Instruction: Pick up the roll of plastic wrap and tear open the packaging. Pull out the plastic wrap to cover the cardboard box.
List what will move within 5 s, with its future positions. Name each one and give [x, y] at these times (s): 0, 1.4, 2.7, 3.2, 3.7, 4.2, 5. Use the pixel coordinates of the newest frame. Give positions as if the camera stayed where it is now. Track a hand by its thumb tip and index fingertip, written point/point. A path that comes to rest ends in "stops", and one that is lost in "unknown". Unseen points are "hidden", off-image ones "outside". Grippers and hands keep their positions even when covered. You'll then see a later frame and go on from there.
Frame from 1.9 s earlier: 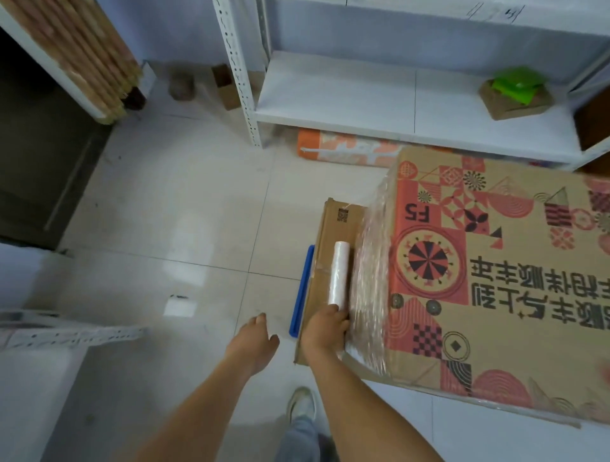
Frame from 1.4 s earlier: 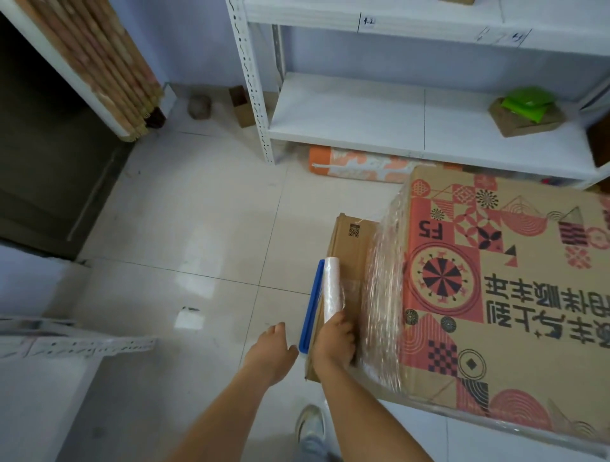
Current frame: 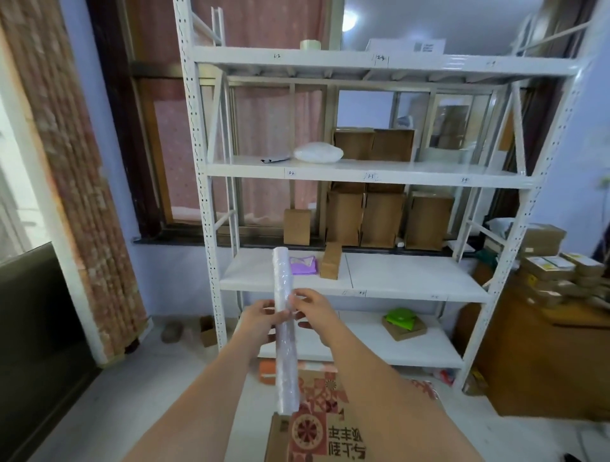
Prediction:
roll of clear plastic wrap: [285, 329] [254, 356] [310, 386] [334, 409] outside outside outside
left hand: [292, 313]/[283, 306] [268, 317]/[271, 331] [218, 347]/[262, 348] [256, 369]/[261, 383] [266, 412]/[268, 429] outside outside
right hand: [291, 297]/[291, 294] [323, 300]/[321, 306] [293, 341]/[305, 348] [312, 377]/[327, 373] [354, 443]/[368, 422] outside outside

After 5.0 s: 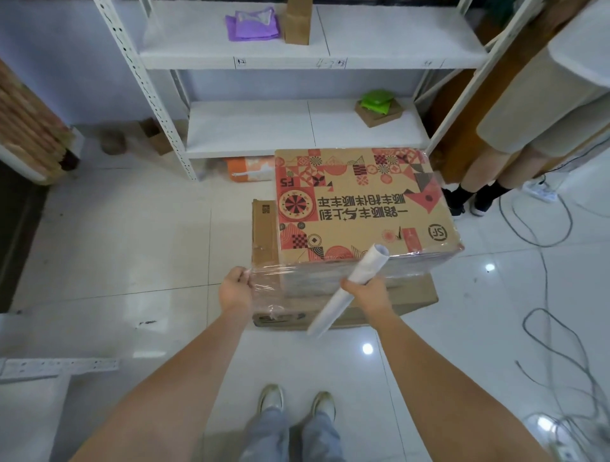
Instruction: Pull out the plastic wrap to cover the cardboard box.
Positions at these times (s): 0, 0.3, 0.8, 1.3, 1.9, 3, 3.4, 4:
roll of clear plastic wrap: [349, 289] [356, 307] [370, 322] [375, 296] [359, 310] [362, 281] [362, 276] [360, 276]
left hand: [243, 278]/[253, 279] [243, 288]/[258, 279] [241, 267]/[246, 278] [253, 273]/[261, 276] [235, 263]/[243, 271] [276, 226]/[280, 229] [299, 226]/[283, 240] [308, 216]/[287, 230]
right hand: [341, 283]/[351, 280] [351, 286]/[359, 285] [353, 310]/[363, 302] [366, 305]/[372, 290] [350, 317]/[355, 307] [349, 280]/[358, 277] [355, 282]/[363, 268] [354, 273]/[359, 269]

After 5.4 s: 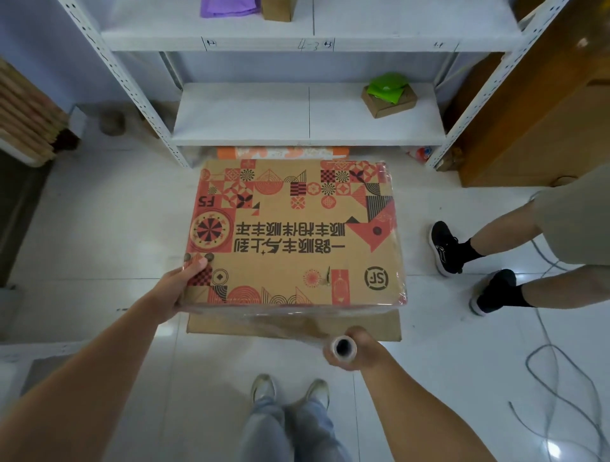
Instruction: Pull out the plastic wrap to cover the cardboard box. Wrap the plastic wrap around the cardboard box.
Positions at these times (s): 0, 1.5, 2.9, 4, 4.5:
roll of clear plastic wrap: [343, 349] [377, 353] [411, 315] [413, 298] [410, 295]
left hand: [211, 260]/[211, 269] [276, 265]/[248, 246] [294, 286]/[261, 239] [289, 301]/[261, 244] [298, 297]/[277, 235]
right hand: [325, 344]/[338, 339] [371, 325]/[376, 337] [394, 308]/[394, 319] [401, 287]/[401, 295] [406, 275]/[403, 287]

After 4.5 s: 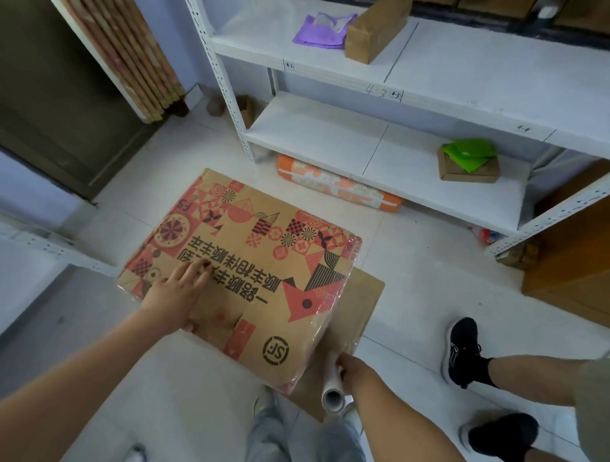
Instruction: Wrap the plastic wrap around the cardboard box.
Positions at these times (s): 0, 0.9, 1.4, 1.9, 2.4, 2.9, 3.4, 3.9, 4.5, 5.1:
roll of clear plastic wrap: [333, 381] [353, 374] [356, 349] [359, 334] [372, 332] [369, 335] [362, 335] [377, 316] [380, 293] [388, 277]
left hand: [199, 324]/[213, 259] [197, 322]/[213, 259] [197, 323]/[210, 261] [200, 318]/[214, 256] [189, 312]/[210, 258] [314, 261]/[293, 233] [322, 279]/[295, 247] stops
right hand: [340, 359]/[333, 369] [339, 350]/[343, 360] [343, 326]/[345, 341] [352, 314]/[348, 322] [355, 311]/[355, 319] [349, 300]/[349, 315] [351, 295]/[350, 316] [354, 306]/[355, 304] [352, 282]/[354, 292] [361, 269]/[361, 276]

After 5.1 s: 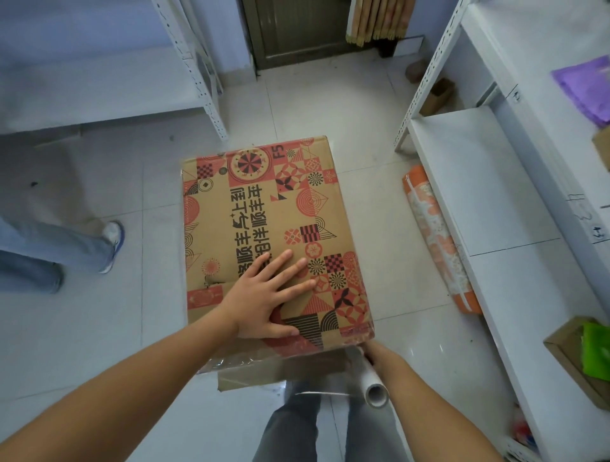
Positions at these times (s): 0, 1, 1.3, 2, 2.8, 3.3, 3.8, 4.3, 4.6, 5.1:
roll of clear plastic wrap: [366, 377] [375, 368] [377, 351] [373, 322] [381, 320] [360, 310] [368, 316] [384, 306] [390, 295] [395, 281]
left hand: [299, 327]/[312, 276] [300, 325]/[309, 274] [299, 324]/[311, 273] [298, 323]/[309, 273] [301, 325]/[311, 274] [311, 316]/[313, 274] [348, 232]/[293, 226] [341, 232]/[292, 230] [341, 231]/[294, 232] [341, 232]/[294, 226]
right hand: [354, 343]/[348, 348] [357, 352]/[358, 361] [360, 338]/[366, 348] [356, 336]/[358, 335] [370, 312]/[373, 317] [351, 299]/[354, 308] [353, 305]/[358, 318] [362, 294]/[365, 298] [360, 277]/[367, 281] [359, 271]/[369, 273]

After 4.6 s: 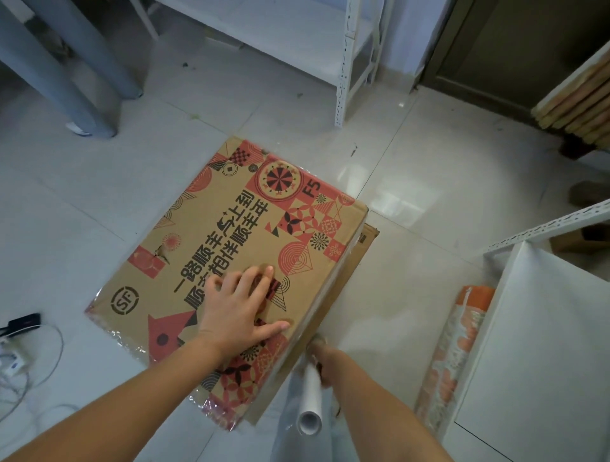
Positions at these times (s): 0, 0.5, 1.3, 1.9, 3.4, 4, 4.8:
roll of clear plastic wrap: [311, 394] [326, 388] [347, 359] [354, 322] [370, 296] [377, 284] [375, 282]
left hand: [287, 312]/[261, 270] [287, 313]/[263, 267] [287, 315]/[265, 251] [283, 309]/[263, 268] [282, 307]/[262, 258] [288, 297]/[271, 260] [299, 315]/[263, 278]
right hand: [305, 351]/[304, 362] [307, 346]/[313, 357] [335, 332]/[339, 333] [335, 303]/[337, 310] [352, 296]/[354, 293] [356, 280]/[365, 285] [353, 282]/[360, 280]

